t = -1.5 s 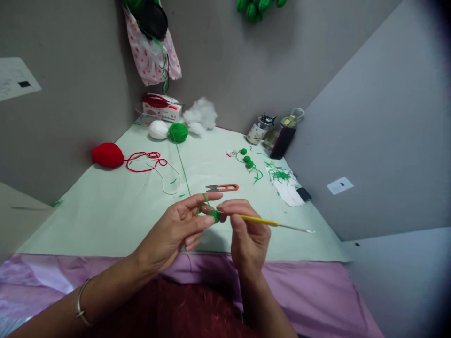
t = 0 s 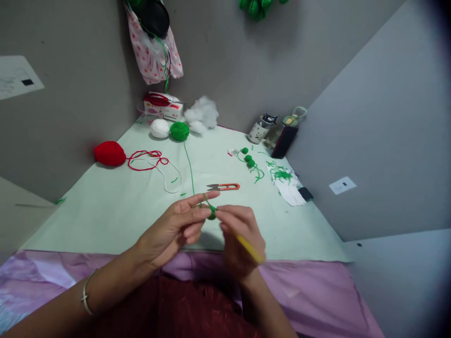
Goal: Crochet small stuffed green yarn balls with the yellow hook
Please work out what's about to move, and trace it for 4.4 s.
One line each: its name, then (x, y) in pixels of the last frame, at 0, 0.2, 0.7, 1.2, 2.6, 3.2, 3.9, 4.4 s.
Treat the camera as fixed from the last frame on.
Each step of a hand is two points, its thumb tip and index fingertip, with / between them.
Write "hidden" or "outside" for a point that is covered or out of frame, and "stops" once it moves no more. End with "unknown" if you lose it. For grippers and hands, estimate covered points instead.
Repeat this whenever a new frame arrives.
yellow crochet hook: (249, 248) (263, 219) (264, 219) (267, 216) (259, 222) (256, 214) (241, 257) (231, 256)
right hand: (225, 222)/(216, 214) (235, 211)/(225, 211) (235, 211)/(224, 210) (239, 213)/(229, 211) (225, 213)/(217, 209) (231, 207)/(224, 206) (222, 222)/(213, 215) (219, 219)/(212, 211)

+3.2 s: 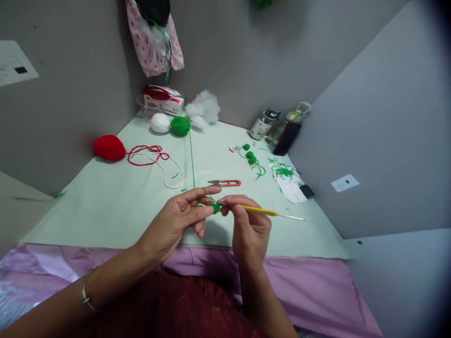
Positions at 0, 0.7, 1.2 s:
yellow crochet hook: (259, 210) (243, 253) (233, 252)
right hand: (233, 203)/(226, 202) (224, 218)/(215, 210) (221, 215)/(214, 206)

